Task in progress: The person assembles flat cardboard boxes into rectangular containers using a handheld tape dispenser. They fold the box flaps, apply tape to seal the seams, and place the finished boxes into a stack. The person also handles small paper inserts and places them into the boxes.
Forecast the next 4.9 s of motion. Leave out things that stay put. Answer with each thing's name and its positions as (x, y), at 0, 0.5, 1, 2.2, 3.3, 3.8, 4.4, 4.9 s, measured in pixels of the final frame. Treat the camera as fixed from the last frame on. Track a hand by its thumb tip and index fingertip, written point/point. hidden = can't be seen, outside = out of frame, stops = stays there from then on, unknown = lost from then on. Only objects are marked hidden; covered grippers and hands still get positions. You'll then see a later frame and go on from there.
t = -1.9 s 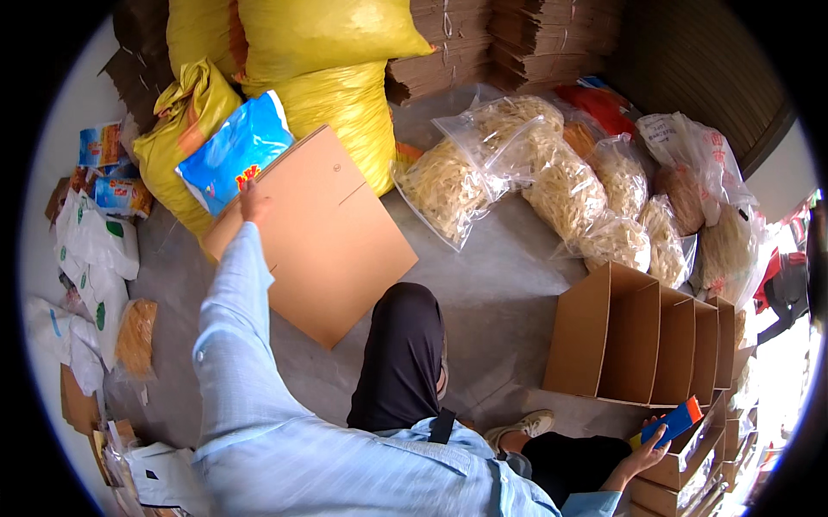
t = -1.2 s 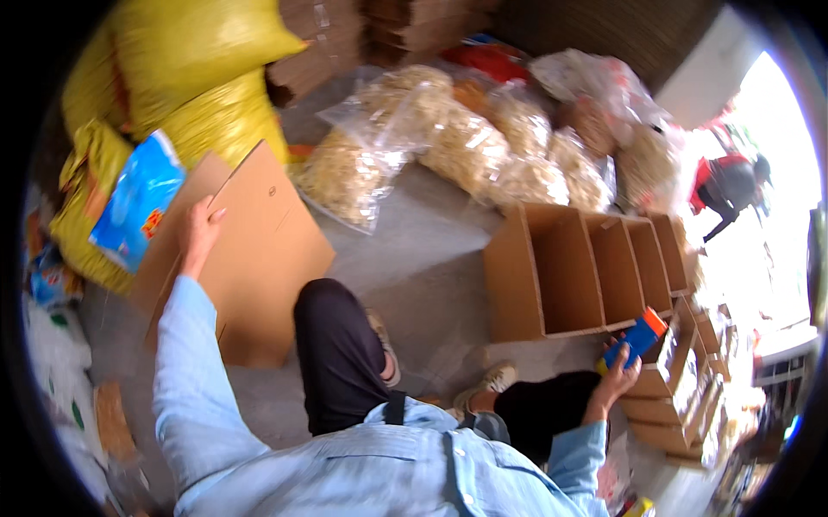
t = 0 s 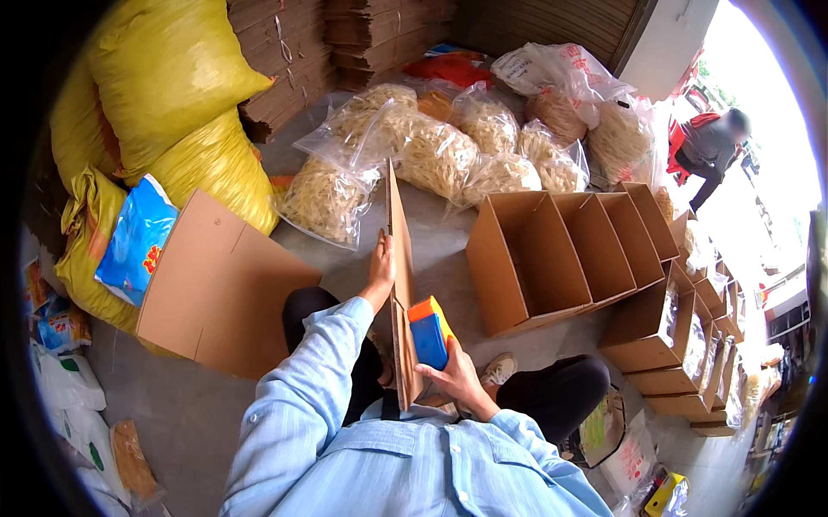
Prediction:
blue and orange tape dispenser: (431, 333) (454, 326) (494, 334) (451, 336) (493, 306) (437, 263) (447, 314) (435, 305)
brown cardboard box: (401, 287) (416, 290) (415, 300) (450, 329) (450, 333) (448, 340) (453, 331) (452, 333)
left hand: (391, 234)/(389, 230) (402, 238)/(384, 222) (362, 220)/(356, 193) (393, 338)/(406, 296) (412, 277)/(404, 265) (407, 277)/(410, 270) (414, 273)/(419, 289) (412, 280)/(415, 280)
right hand: (416, 366)/(443, 345) (436, 353)/(462, 334) (471, 363)/(502, 351) (472, 339)/(461, 341) (504, 312)/(497, 316) (454, 268)/(446, 272) (463, 315)/(458, 318) (448, 315)/(449, 312)

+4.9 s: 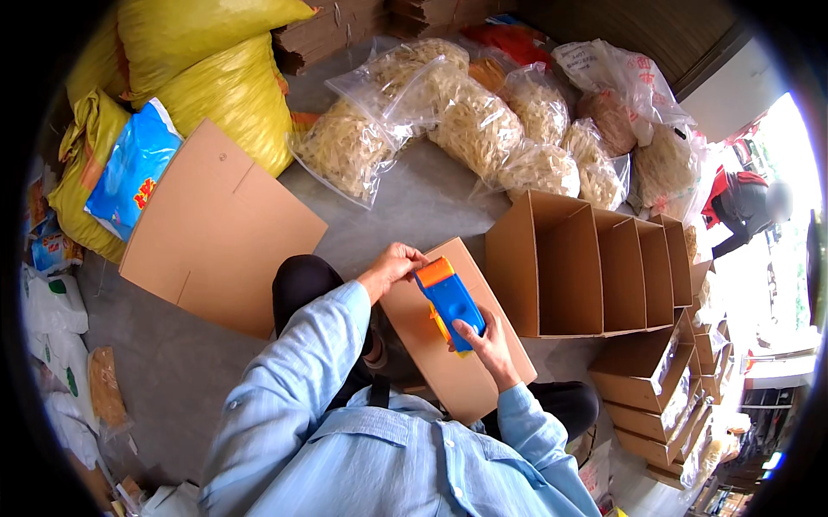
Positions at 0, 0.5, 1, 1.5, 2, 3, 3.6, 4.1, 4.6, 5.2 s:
blue and orange tape dispenser: (448, 304) (462, 333) (462, 330) (505, 402) (462, 330) (432, 360) (475, 322) (562, 308) (577, 340) (530, 325)
brown cardboard box: (455, 331) (452, 340) (448, 333) (448, 327) (400, 265) (396, 248) (380, 250) (423, 141) (461, 220) (460, 192)
left hand: (427, 263)/(430, 265) (416, 262)/(412, 265) (417, 241)/(418, 258) (430, 247)/(417, 258) (412, 249)/(406, 215) (410, 246)/(403, 202) (361, 191)/(346, 183) (230, 123)/(264, 107) (427, 280)/(418, 215) (436, 223)/(440, 208)
right hand: (460, 321)/(459, 313) (470, 349)/(471, 342) (469, 347)/(470, 337) (514, 417)/(513, 406) (472, 345)/(477, 344) (428, 347)/(430, 360) (470, 319)/(470, 323) (511, 338)/(544, 327) (553, 362)/(579, 341) (513, 348)/(535, 329)

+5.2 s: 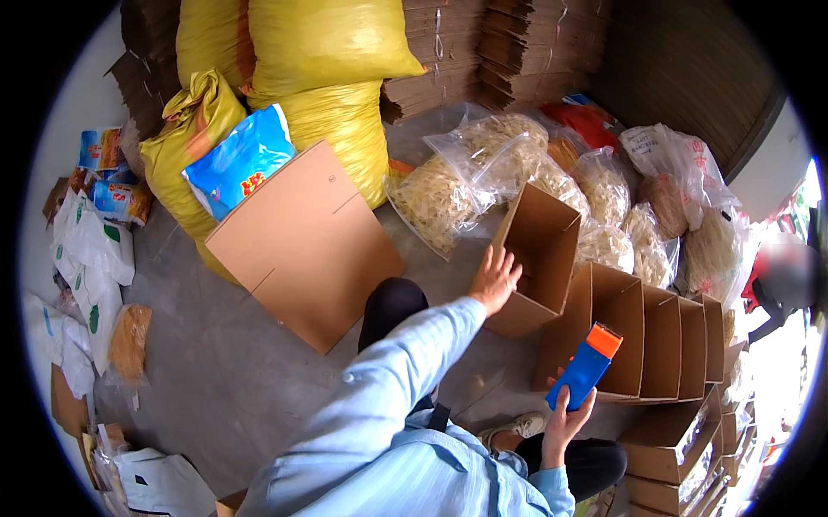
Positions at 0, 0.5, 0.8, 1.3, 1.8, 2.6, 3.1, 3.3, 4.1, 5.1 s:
blue and orange tape dispenser: (583, 367) (577, 375) (567, 367) (562, 374) (597, 386) (512, 380) (495, 339) (504, 351) (509, 359) (530, 418)
brown cardboard box: (305, 246) (305, 246) (309, 231) (330, 207) (496, 191) (479, 350) (472, 302) (479, 302) (475, 313) (474, 345)
left hand: (514, 280)/(519, 267) (268, 212)/(254, 193) (270, 203)/(255, 187) (299, 180)/(292, 166) (267, 65)/(276, 47) (459, 231)/(455, 236) (474, 257)/(459, 243) (473, 262)/(454, 244) (457, 215)/(444, 205) (416, 267)/(452, 241)
right hand: (567, 385)/(586, 372) (566, 388)/(579, 376) (556, 383)/(569, 370) (546, 391)/(561, 376) (581, 398)/(590, 393) (498, 404)/(515, 394) (463, 368)/(505, 351) (480, 369)/(505, 359) (479, 387)/(511, 378) (538, 424)/(528, 415)

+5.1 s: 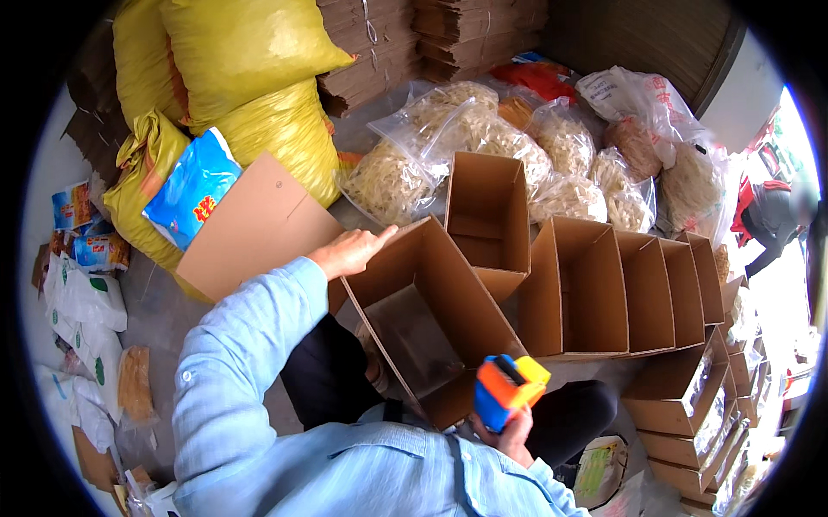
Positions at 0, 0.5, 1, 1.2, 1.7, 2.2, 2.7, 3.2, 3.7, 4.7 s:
blue and orange tape dispenser: (507, 390) (490, 363) (413, 336) (422, 338) (494, 264) (440, 323) (385, 265) (402, 310) (392, 304) (412, 334)
brown cardboard box: (430, 323) (412, 310) (410, 325) (397, 325) (415, 319) (410, 331) (411, 340) (413, 334) (416, 332) (420, 332)
left hand: (360, 255)/(391, 222) (349, 250)/(380, 222) (357, 309)/(365, 272) (326, 347)/(352, 300) (388, 311)/(375, 254) (372, 260)/(372, 255) (379, 268)/(379, 264) (376, 260)/(383, 271) (377, 263)/(378, 266) (387, 254)/(388, 280)
right hand: (516, 395)/(505, 387) (458, 386)/(488, 381) (407, 367)/(418, 353) (408, 365)/(428, 351) (479, 277)/(495, 265) (425, 339)/(441, 324) (398, 263)/(396, 268) (409, 317)/(411, 318) (396, 315)/(404, 311) (415, 343)/(424, 346)

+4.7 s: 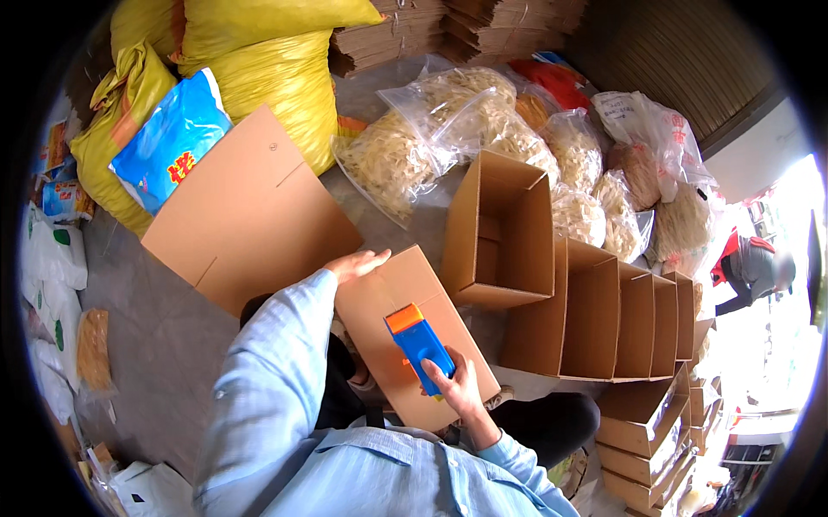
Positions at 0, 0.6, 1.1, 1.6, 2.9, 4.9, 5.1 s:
blue and orange tape dispenser: (419, 349) (463, 418) (454, 379) (420, 367) (550, 407) (541, 388) (532, 385)
brown cardboard box: (414, 336) (412, 327) (377, 273) (376, 268) (374, 295) (431, 242) (431, 242)
brown cardboard box: (250, 213) (250, 213) (250, 213) (250, 213) (250, 213) (266, 208) (255, 213)
left hand: (388, 247)/(384, 274) (380, 251)/(372, 246) (374, 259)/(359, 224) (374, 253)/(359, 219) (196, 225)/(199, 170) (177, 216)/(152, 199) (178, 229)/(159, 213)
right hand: (426, 362)/(428, 361) (466, 431)/(471, 424) (465, 399)/(468, 380) (406, 356)/(426, 363) (547, 425)/(547, 393) (535, 397)/(539, 382) (530, 395)/(533, 379)

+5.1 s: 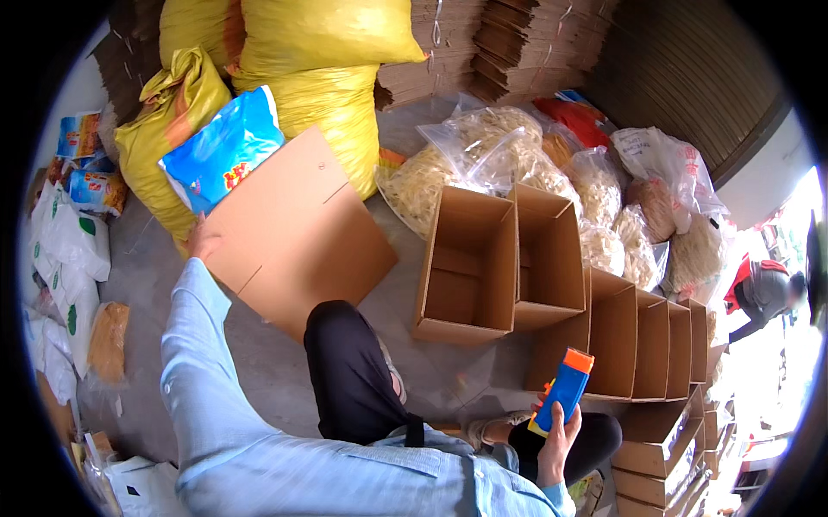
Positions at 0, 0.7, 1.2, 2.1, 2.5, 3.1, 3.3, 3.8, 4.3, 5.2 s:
blue and orange tape dispenser: (561, 393) (572, 386) (677, 402) (621, 465) outside outside outside outside outside (576, 430)
brown cardboard box: (549, 257) (549, 257) (549, 257) (549, 257) (549, 257) (549, 257) (547, 275) (535, 286) (532, 280) (474, 264)
brown cardboard box: (466, 265) (466, 265) (466, 265) (466, 265) (466, 265) (466, 265) (467, 255) (460, 256) (454, 252) (377, 213)
brown cardboard box: (296, 230) (382, 197) (466, 171) (541, 293) (585, 363) (596, 449) (593, 437) (591, 438) (597, 445) (532, 371)
right hand: (561, 400)/(562, 389) (562, 401)/(566, 388) (659, 400)/(670, 388) (600, 504)/(598, 469) outside outside outside outside outside (532, 449)/(571, 439)

